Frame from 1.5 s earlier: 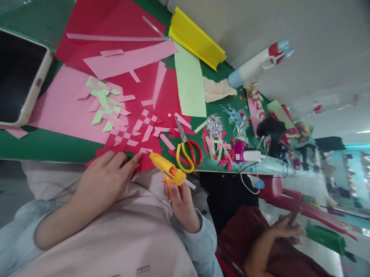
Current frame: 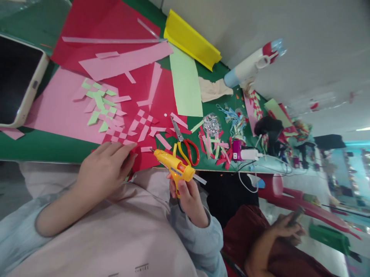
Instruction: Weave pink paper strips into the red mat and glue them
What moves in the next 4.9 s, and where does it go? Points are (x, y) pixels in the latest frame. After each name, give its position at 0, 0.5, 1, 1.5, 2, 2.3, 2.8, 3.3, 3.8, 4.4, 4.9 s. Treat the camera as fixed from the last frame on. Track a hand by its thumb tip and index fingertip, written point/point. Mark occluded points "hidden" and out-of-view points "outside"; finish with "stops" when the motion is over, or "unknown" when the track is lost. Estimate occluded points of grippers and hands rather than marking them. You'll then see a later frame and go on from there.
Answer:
yellow hot glue gun: (175, 165) (170, 169) (170, 170) (176, 171) (169, 135) (159, 126) (153, 118) stops
short pink paper strip: (146, 149) (146, 149) (144, 152) (145, 152) (90, 150) (99, 154) (115, 153) (119, 151) (123, 149) (124, 146) (123, 145)
left hand: (134, 155)/(134, 148) (128, 163)/(131, 156) (136, 150)/(136, 147) (137, 148)/(135, 152) (84, 156)/(81, 155) (92, 163)/(89, 169) (115, 167)/(114, 169) (116, 165)/(121, 170) (105, 158)/(113, 150) (107, 154)/(114, 144) (107, 151)/(118, 144)
right hand: (179, 177)/(168, 182) (173, 180)/(164, 182) (171, 179)/(161, 183) (178, 180)/(166, 184) (172, 146)/(177, 135) (164, 138)/(172, 127) (128, 154)/(130, 161) (117, 153)/(124, 157) (127, 147)/(130, 155) (127, 144)/(132, 151) (127, 141)/(132, 147)

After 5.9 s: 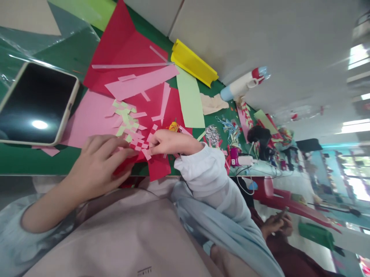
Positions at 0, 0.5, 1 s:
short pink paper strip: (146, 154) (147, 154) (148, 143)
left hand: (128, 162)/(134, 154) (134, 153)/(140, 149) (141, 143)/(140, 141)
right hand: (151, 153)/(157, 154) (150, 154)/(158, 154) (168, 137)/(170, 146)

